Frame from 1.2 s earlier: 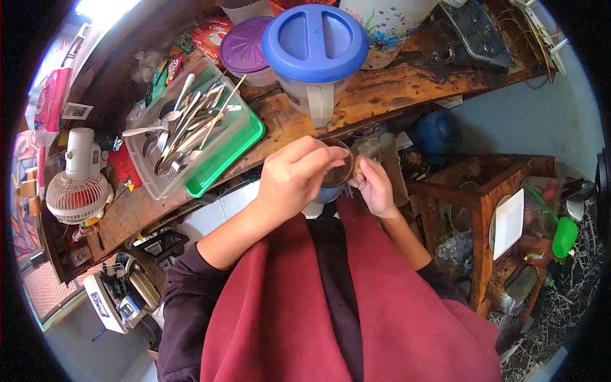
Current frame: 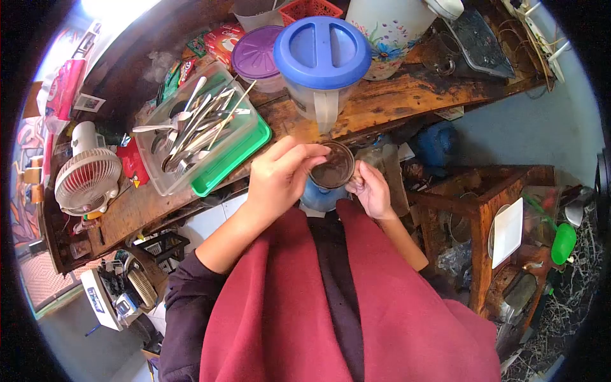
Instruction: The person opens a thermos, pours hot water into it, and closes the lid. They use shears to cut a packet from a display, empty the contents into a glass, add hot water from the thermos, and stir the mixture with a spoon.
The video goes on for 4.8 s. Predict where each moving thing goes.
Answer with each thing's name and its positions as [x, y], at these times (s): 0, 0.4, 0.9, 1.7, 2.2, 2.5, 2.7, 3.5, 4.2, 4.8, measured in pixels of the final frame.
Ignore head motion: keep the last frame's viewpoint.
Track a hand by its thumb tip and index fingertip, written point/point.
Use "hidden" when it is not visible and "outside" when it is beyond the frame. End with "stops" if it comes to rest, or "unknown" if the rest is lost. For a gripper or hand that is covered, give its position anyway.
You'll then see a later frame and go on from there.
glass mug of brown drink: [332, 166] [324, 171] [372, 137] [391, 135] [384, 142] [379, 150] [373, 161] [302, 173] [267, 151] [272, 157]
metal stirring spoon: [329, 159] [321, 175] hidden hidden [388, 173] [367, 169] [333, 175] [247, 14] hidden hidden
translucent plastic measuring jug: [258, 14] [258, 14] [258, 14] [258, 14] [258, 14] [258, 14] [258, 14] [258, 14] [257, 5] [240, 1]
left hand: [316, 158]/[322, 151] [315, 173]/[316, 168] [375, 132]/[378, 126] [401, 122]/[406, 119] [367, 187]/[379, 183] [318, 177]/[322, 170] [269, 168]/[272, 155] [218, 6]/[219, 8] [243, 24]/[250, 15] [222, 25]/[222, 21]
right hand: [363, 163]/[361, 178] [358, 168]/[353, 185] [396, 142]/[389, 157] [412, 136]/[402, 150] [414, 148]/[403, 162] [410, 156]/[400, 171] [404, 166]/[395, 182] [347, 175]/[336, 197] [309, 151]/[298, 173] [317, 157]/[306, 179]

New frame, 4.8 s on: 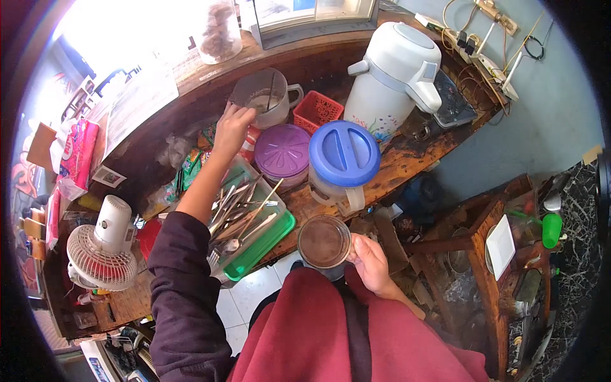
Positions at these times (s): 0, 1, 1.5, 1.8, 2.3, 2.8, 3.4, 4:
glass mug of brown drink: [324, 243] [339, 239] [343, 248] [339, 258] [253, 319] [160, 378] [111, 376] [72, 331]
metal stirring spoon: hidden hidden [218, 174] [218, 294] outside outside outside hidden
translucent plastic measuring jug: [262, 98] [249, 104] [219, 146] [205, 270] outside outside outside outside
left hand: [250, 122]/[250, 118] [239, 138]/[243, 132] [209, 185]/[207, 180] [207, 314]/[209, 312] outside outside outside outside
right hand: [360, 237]/[352, 255] [375, 233]/[368, 252] [378, 238]/[375, 256] [371, 240]/[373, 257] [266, 303]/[280, 310] [155, 370]/[164, 373] [107, 368]/[111, 370] [73, 327]/[77, 332]

